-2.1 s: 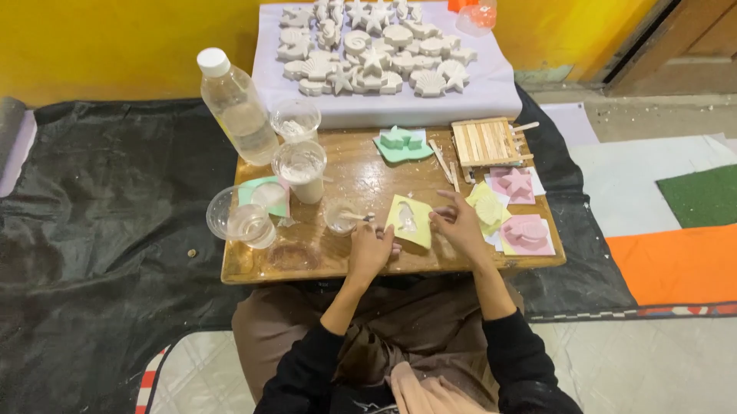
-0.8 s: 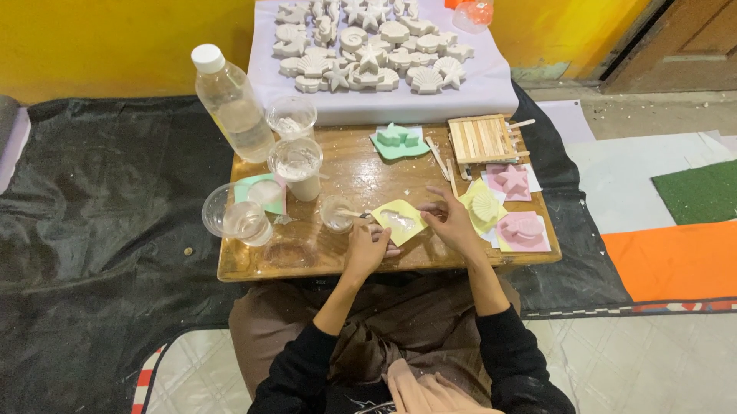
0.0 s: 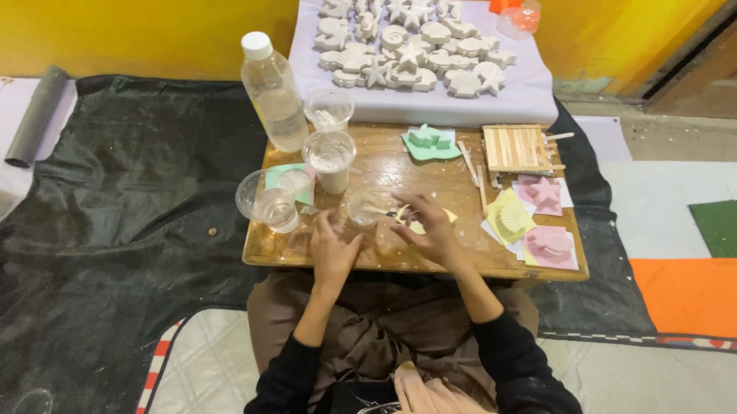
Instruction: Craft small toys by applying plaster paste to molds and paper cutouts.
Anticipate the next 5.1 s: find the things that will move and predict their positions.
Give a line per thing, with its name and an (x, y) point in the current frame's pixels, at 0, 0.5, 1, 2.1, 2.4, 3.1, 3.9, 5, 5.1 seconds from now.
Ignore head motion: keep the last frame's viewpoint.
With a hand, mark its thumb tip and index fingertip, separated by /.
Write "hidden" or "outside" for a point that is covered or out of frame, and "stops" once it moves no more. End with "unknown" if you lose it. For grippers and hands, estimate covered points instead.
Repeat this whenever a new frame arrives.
small clear plastic cup of plaster paste: (364, 209) (373, 222) (391, 218) (402, 215) (403, 210) (405, 200) (422, 193) stops
wooden stirring stick: (381, 212) (389, 218) (402, 230) (419, 228) (416, 232) (429, 205) (436, 209) (446, 223) (445, 226)
left hand: (361, 235)/(332, 212) (390, 231)/(374, 199) (406, 219)/(403, 202) (414, 216)/(411, 195) (413, 211)/(411, 190) (420, 198)/(417, 184) (431, 189)/(436, 177) (420, 184)/(438, 175) (414, 180)/(430, 173)
right hand: (390, 226)/(393, 195) (393, 225)/(389, 225) (403, 234)/(397, 241) (435, 239)/(424, 242) (427, 244)/(422, 246) (447, 222)/(439, 215) (439, 212)/(439, 215) (457, 226)/(458, 230) (453, 229)/(456, 233)

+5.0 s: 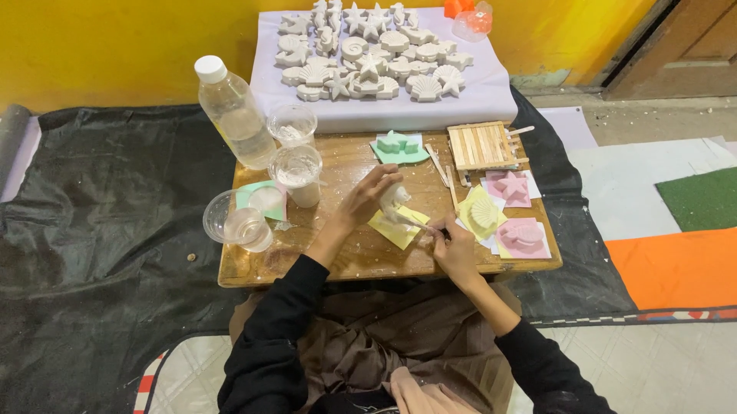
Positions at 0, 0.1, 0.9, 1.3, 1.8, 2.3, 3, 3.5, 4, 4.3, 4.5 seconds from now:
small clear plastic cup of plaster paste: (393, 198) (390, 194) (357, 206) stops
wooden stirring stick: (419, 224) (418, 228) (410, 230) (412, 228) (415, 226) (406, 230) (406, 229) (411, 229) (413, 241) (415, 240) (425, 233)
left hand: (390, 189)/(405, 179) (385, 185)/(398, 177) (369, 226)/(358, 198) (368, 227)/(356, 198) (365, 228)/(355, 201) (364, 226)/(355, 200) (367, 228)/(356, 201) stops
right hand: (430, 226)/(431, 230) (427, 230)/(430, 234) (424, 234)/(426, 237) (430, 232)/(430, 238) (435, 224)/(434, 230) (421, 230)/(422, 235) (420, 228)/(419, 233) (430, 229)/(429, 235) (427, 244)/(428, 252) (432, 244)/(433, 251) (445, 239)/(446, 245)

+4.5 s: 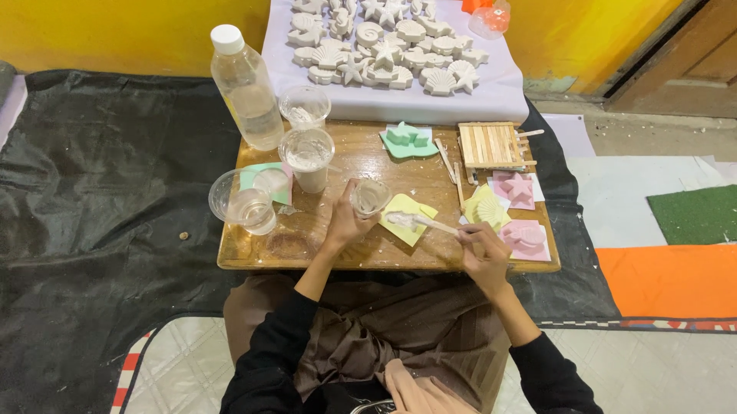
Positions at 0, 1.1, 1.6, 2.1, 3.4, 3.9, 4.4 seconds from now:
small clear plastic cup of plaster paste: (370, 197) (376, 204) (385, 200) (384, 191) (387, 183) (389, 178) (391, 176)
wooden stirring stick: (438, 225) (395, 208) (395, 204) (396, 190) (398, 187) stops
left hand: (381, 216)/(371, 190) (391, 202)/(385, 181) (403, 208)/(398, 180) (397, 191)/(393, 173) (415, 191)/(404, 163) (416, 184)/(397, 152) (414, 182)/(402, 155)
right hand: (457, 233)/(458, 238) (407, 214)/(402, 216) (405, 207)/(397, 209) (404, 204)/(397, 206) (403, 188)/(399, 189) stops

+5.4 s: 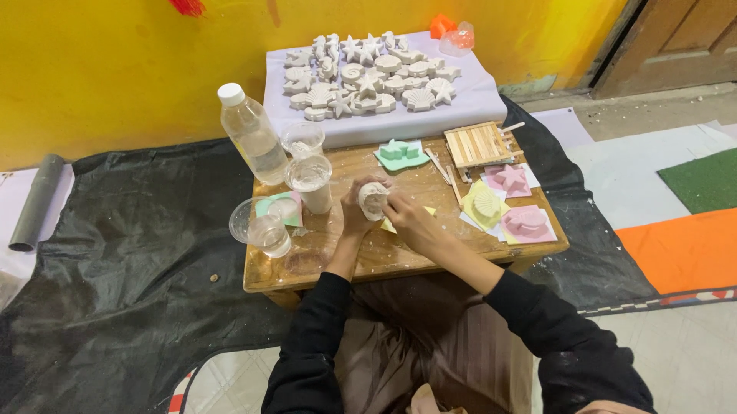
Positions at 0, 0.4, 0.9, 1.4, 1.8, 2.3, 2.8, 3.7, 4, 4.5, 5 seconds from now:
small clear plastic cup of plaster paste: (373, 200) (373, 201) (373, 201) (371, 206) (373, 202) (384, 196) (391, 195) (384, 189) (389, 200) stops
wooden stirring stick: (383, 202) (380, 204) (381, 195) (387, 203) (389, 202) (396, 196) (399, 209) (404, 216) (405, 212) (404, 216) (417, 219)
left hand: (392, 202)/(377, 181) (390, 200)/(377, 184) (387, 199)/(373, 185) (381, 198)/(367, 186) (377, 212)/(367, 176) (373, 169)/(382, 167) (384, 173)/(388, 173) (375, 171)/(379, 172) (380, 180)/(383, 181) (378, 174)/(383, 179) (388, 178)/(389, 180)
right hand: (389, 214)/(386, 215) (393, 213)/(383, 212) (394, 208)/(383, 202) (395, 209)/(394, 209) (398, 215)/(395, 212) (409, 209)/(404, 209) (406, 220)/(402, 216) (418, 232)/(411, 224) (415, 220)/(412, 213) (413, 230)/(412, 230) (434, 229)/(429, 230)

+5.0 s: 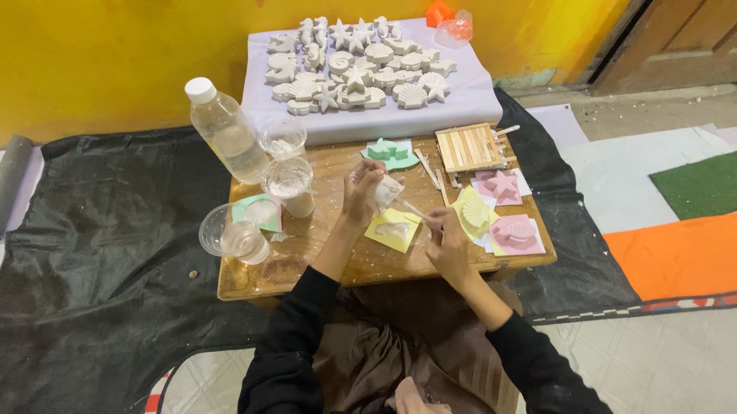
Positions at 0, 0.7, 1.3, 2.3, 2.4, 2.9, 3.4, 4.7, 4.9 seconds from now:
small clear plastic cup of plaster paste: (385, 191) (389, 207) (359, 192) (340, 205) (338, 208) (349, 213) (350, 214) stops
wooden stirring stick: (413, 210) (411, 219) (409, 222) (406, 222) (406, 223) (406, 223) (406, 221) (402, 211) (384, 211)
left hand: (385, 168)/(386, 170) (400, 191)/(400, 189) (343, 178)/(360, 180) (348, 225)/(335, 205) (357, 229)/(336, 201) (357, 228)/(344, 206) (360, 226)/(339, 204) (361, 231)/(342, 204) (365, 225)/(351, 204)
right hand: (431, 222)/(426, 222) (426, 223)/(422, 222) (424, 225)/(425, 225) (421, 222)/(422, 224) (420, 224)/(420, 225) (423, 224)/(421, 227) (424, 225)/(421, 228) (423, 210)/(420, 214) (403, 206)/(401, 210)

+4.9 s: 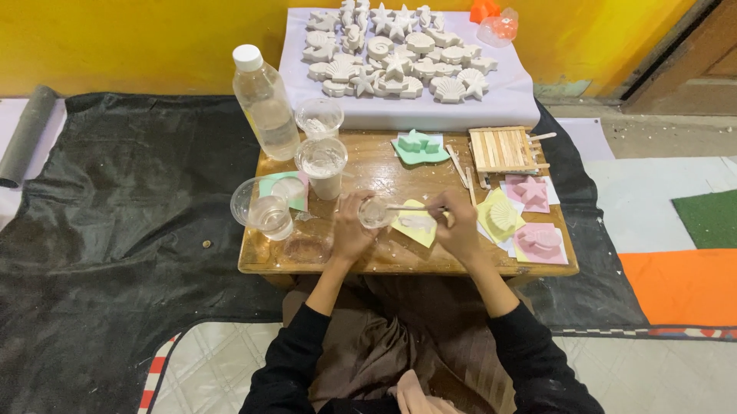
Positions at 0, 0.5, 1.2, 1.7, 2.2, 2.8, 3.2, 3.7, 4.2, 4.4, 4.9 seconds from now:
small clear plastic cup of plaster paste: (375, 213) (374, 214) (378, 211) (381, 211) (379, 210) (383, 205) (394, 206) (380, 200) (378, 201) (383, 205) (385, 202)
wooden stirring stick: (409, 208) (392, 207) (396, 208) (388, 218) (399, 204) (395, 211) (398, 228) (388, 224) (393, 224) (401, 227) (400, 218)
left hand: (388, 220)/(377, 198) (394, 208)/(379, 194) (404, 206)/(384, 188) (404, 205)/(383, 185) (399, 202)/(384, 187) (393, 196)/(388, 183) (402, 199)/(398, 184) (388, 192)/(394, 184) (384, 194)/(397, 193) (384, 194)/(394, 188) (372, 181)/(382, 168)
right hand: (429, 206)/(427, 210) (423, 227)/(400, 216) (423, 218)/(403, 217) (415, 226)/(391, 223) (420, 219)/(407, 212) (408, 222)/(409, 230) (402, 232)/(401, 231) (395, 234)/(392, 231) (405, 238)/(399, 235) (406, 236)/(407, 233) (410, 222)/(407, 222)

